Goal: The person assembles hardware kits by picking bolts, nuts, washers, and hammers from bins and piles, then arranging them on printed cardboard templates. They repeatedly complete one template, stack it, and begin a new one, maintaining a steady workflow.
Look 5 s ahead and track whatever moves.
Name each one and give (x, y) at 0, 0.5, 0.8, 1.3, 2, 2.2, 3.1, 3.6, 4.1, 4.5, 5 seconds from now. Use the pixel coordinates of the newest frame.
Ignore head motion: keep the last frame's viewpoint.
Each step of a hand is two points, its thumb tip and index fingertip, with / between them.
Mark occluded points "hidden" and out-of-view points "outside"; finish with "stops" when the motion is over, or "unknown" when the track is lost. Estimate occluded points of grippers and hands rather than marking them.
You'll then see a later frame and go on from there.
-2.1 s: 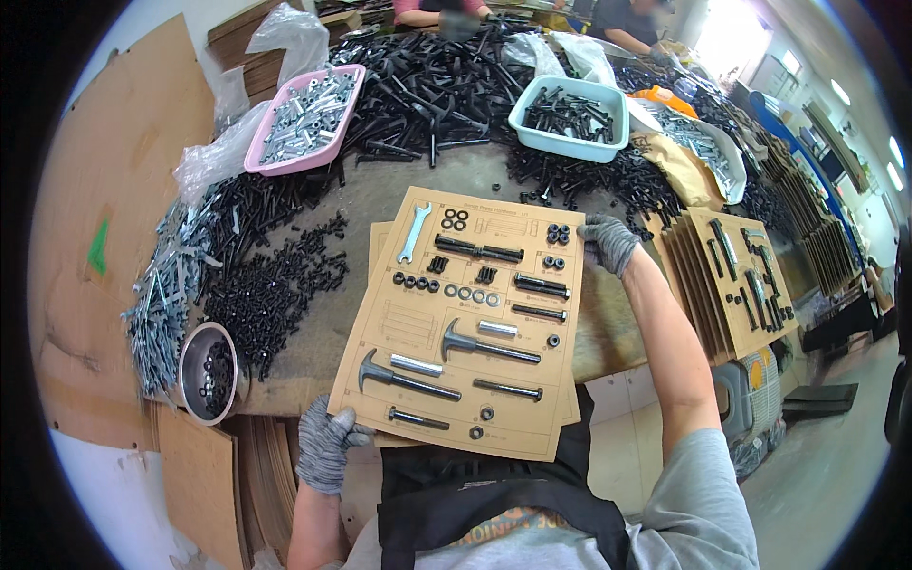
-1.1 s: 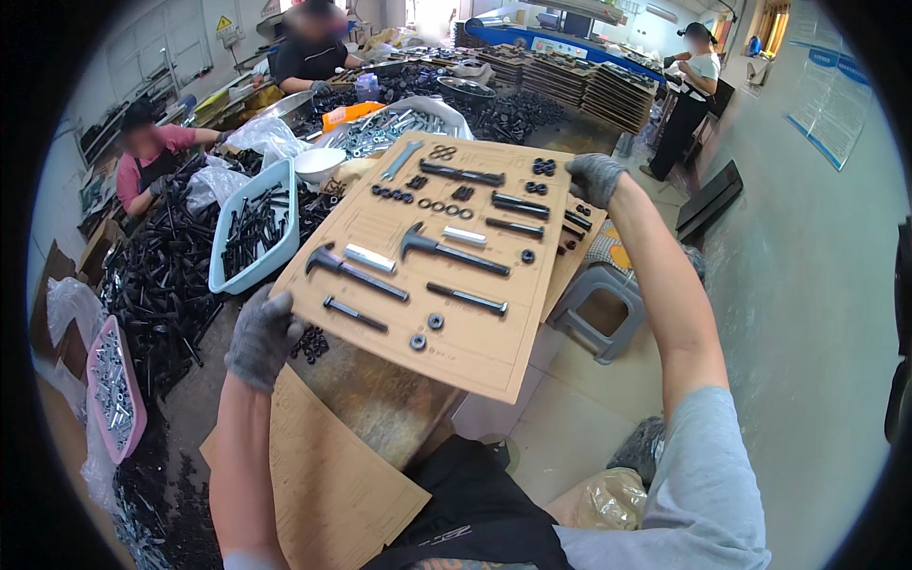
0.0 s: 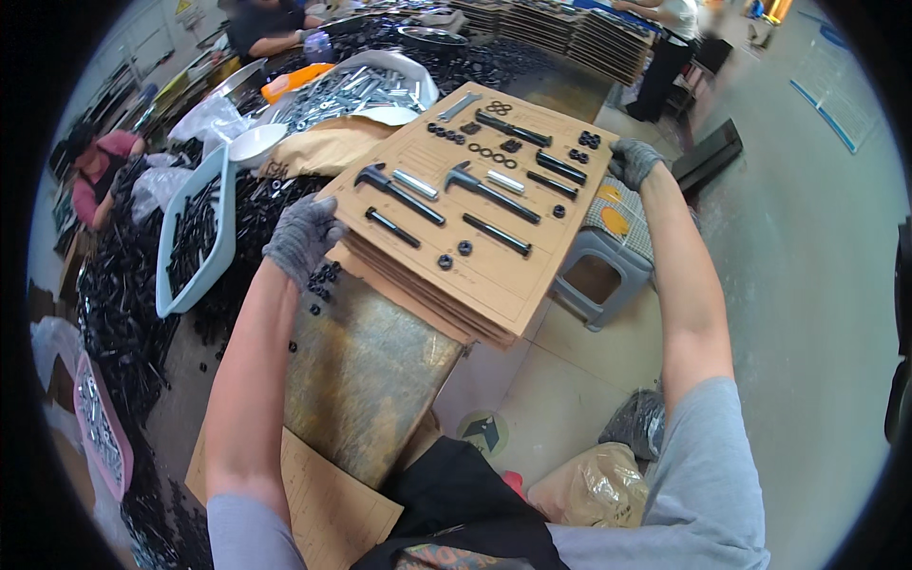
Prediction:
printed cardboard template sheet: (306, 506) (306, 506) (306, 506) (306, 506) (291, 476) (288, 484) stops
pair of black bolts: hidden hidden hidden hidden hidden hidden hidden (221, 307) (211, 465) (220, 468) (222, 466)
pair of black bolts: hidden hidden hidden hidden hidden hidden hidden (306, 343) (229, 472) (216, 458) (243, 475)
left hand: (336, 195)/(340, 195) (334, 199)/(340, 196) (324, 201)/(330, 201) (215, 412)/(219, 399) (237, 539)/(227, 528) (215, 469)/(206, 450) (241, 319)/(232, 315) (221, 321)/(220, 321) (213, 473)/(213, 467) (223, 477)/(218, 467) (264, 472)/(256, 469)
right hand: (613, 140)/(609, 141) (603, 150)/(602, 150) (594, 155)/(591, 159) (528, 290)/(522, 282) (263, 322)/(258, 311) (284, 320)/(283, 316) (249, 291)/(249, 278) (334, 331)/(341, 317) (249, 451)/(244, 442) (236, 448)/(231, 438) (262, 461)/(257, 452)

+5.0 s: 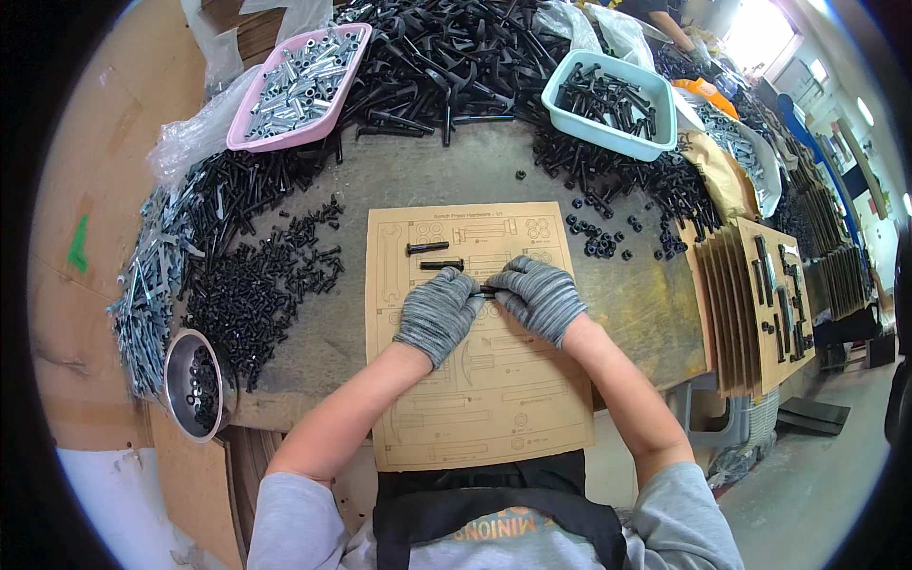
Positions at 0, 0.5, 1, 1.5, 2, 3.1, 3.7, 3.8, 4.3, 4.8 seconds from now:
pair of black bolts: (489, 291) (509, 258) (486, 262) (484, 260) stops
handful of small black screws: hidden hidden hidden hidden (315, 272) (440, 307) (447, 346) stops
left hand: (481, 303)/(471, 293) (434, 267)/(425, 239) (446, 279)/(445, 263) (420, 258)/(410, 232) (335, 279)/(318, 259) (449, 306)/(439, 303) (447, 311)/(441, 303) (435, 303)/(430, 297) (475, 302)/(471, 279) (469, 303)/(458, 297)
right hand: (499, 296)/(496, 283) (511, 267)/(510, 253) (491, 274)/(491, 258) (518, 266)/(520, 236) (550, 282)/(557, 252) (499, 268)/(495, 243) (504, 311)/(501, 293) (482, 321)/(477, 307) (486, 284)/(490, 279) (484, 287)/(486, 279)

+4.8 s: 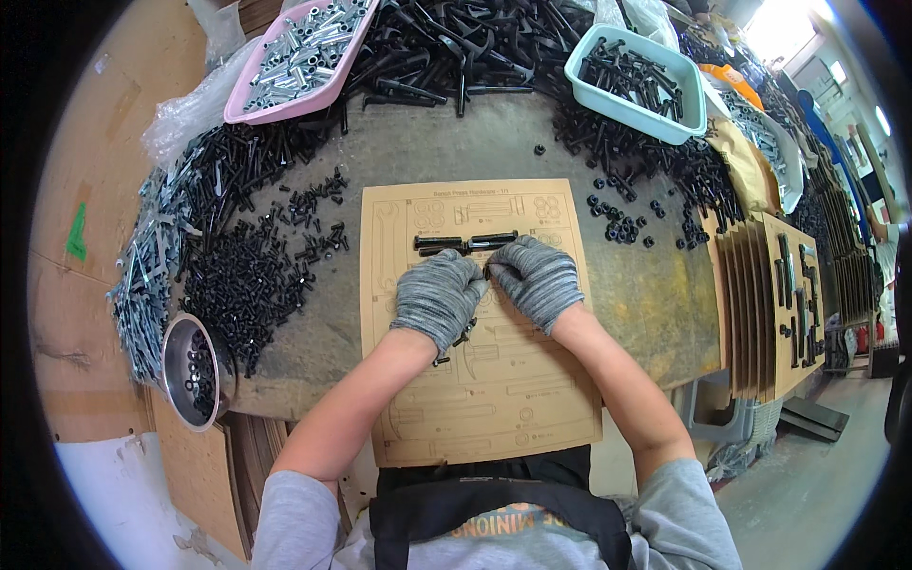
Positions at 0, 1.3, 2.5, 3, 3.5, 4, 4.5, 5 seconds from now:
left hand: (481, 286)/(469, 278) (472, 312)/(452, 303) (485, 276)/(479, 259) (462, 276)/(464, 250) (424, 339)/(421, 318) (457, 328)/(453, 313) (444, 310)/(443, 301) (462, 317)/(456, 307)
right hand: (498, 269)/(500, 260) (503, 266)/(495, 258) (503, 268)/(497, 258) (503, 268)/(500, 256) (492, 313)/(495, 306) (494, 312)/(499, 306) (480, 284)/(486, 280) (497, 296)/(503, 293)

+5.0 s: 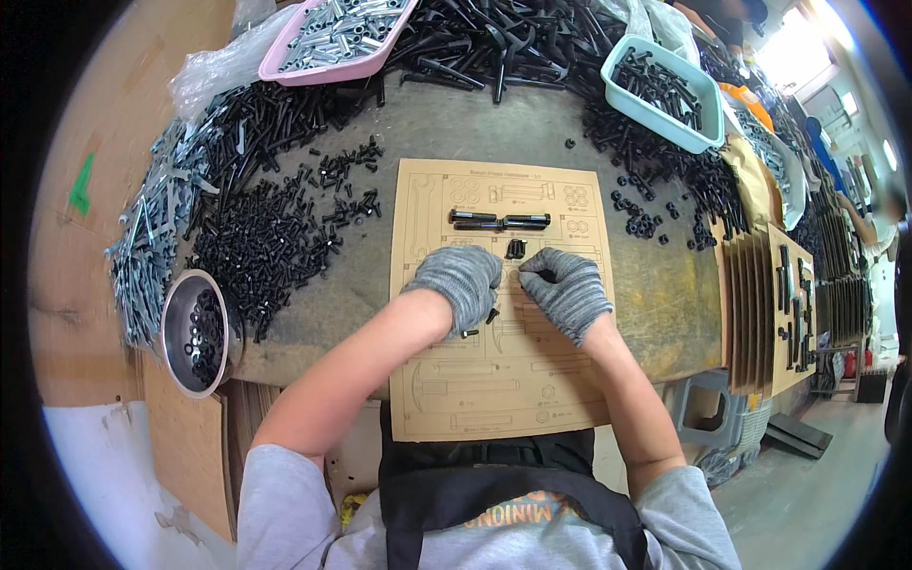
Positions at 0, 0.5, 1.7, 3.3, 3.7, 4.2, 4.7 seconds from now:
left hand: (489, 293)/(482, 284) (455, 259)/(452, 247) (457, 267)/(437, 255) (441, 293)/(436, 285) (457, 269)/(444, 255) (459, 265)/(446, 253) (463, 262)/(458, 234)
right hand: (526, 275)/(530, 273) (475, 240)/(479, 239) (480, 228)/(484, 226) (501, 311)/(512, 303) (475, 234)/(483, 229) (459, 235)/(471, 232) (488, 247)/(487, 241)

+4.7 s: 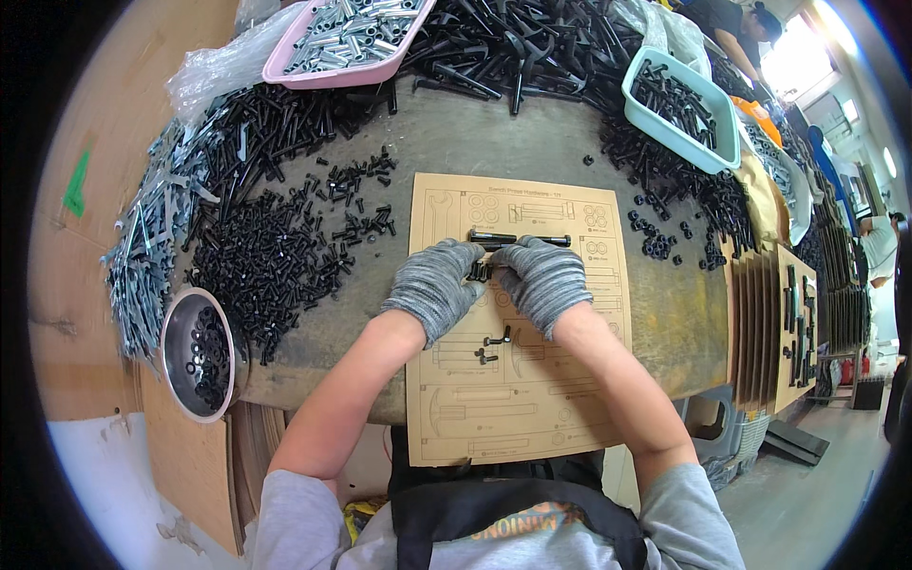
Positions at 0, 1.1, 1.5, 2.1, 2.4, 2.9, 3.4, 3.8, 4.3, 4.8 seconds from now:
handful of small black screws: (493, 345) (493, 345) (495, 347) (332, 284) hidden hidden hidden hidden hidden hidden
flat silver wrench: hidden hidden hidden (199, 197) (200, 182) (203, 149) (433, 258) (485, 262) (490, 338) (470, 290)
flat silver wrench: hidden hidden hidden hidden hidden (209, 152) (457, 269) (527, 258) (492, 338) (472, 289)
left hand: (479, 284)/(473, 254) (474, 283)/(472, 256) (463, 299)/(453, 266) (198, 211)/(198, 211) (219, 158)/(203, 174) (212, 170)/(221, 179) (427, 315)/(442, 287) (483, 296)/(499, 282) (477, 335)/(514, 337) (431, 324)/(469, 303)
right hand: (505, 269)/(503, 262) (494, 280)/(499, 276) (493, 356)/(499, 326) (324, 296)/(338, 285) (335, 291)/(350, 284) (320, 282)/(336, 280) (456, 281)/(452, 277) (525, 296)/(528, 265) (544, 313)/(538, 282) (488, 245)/(470, 226)

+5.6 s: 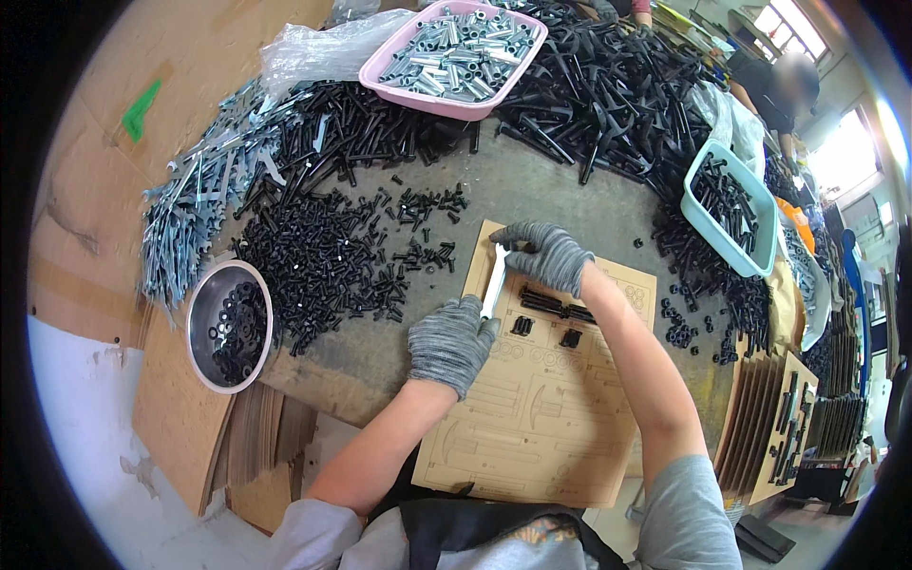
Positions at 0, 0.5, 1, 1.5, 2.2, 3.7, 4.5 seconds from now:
bunch of long black bolts: hidden hidden hidden (312, 189) (392, 182) (618, 351) (615, 347)
long black bolt: hidden hidden hidden hidden (272, 185) (590, 432) (590, 432)
left hand: (491, 324)/(472, 311) (497, 328)/(469, 306) (323, 187)/(302, 168) (288, 171)/(289, 160) (285, 173)/(282, 163) (598, 353)/(601, 335) (585, 380)/(585, 364)
right hand: (510, 257)/(496, 239) (514, 256)/(504, 237) (384, 160)/(377, 153) (321, 199)/(328, 188) (378, 200)/(396, 184) (622, 363)/(630, 351) (622, 385)/(630, 367)

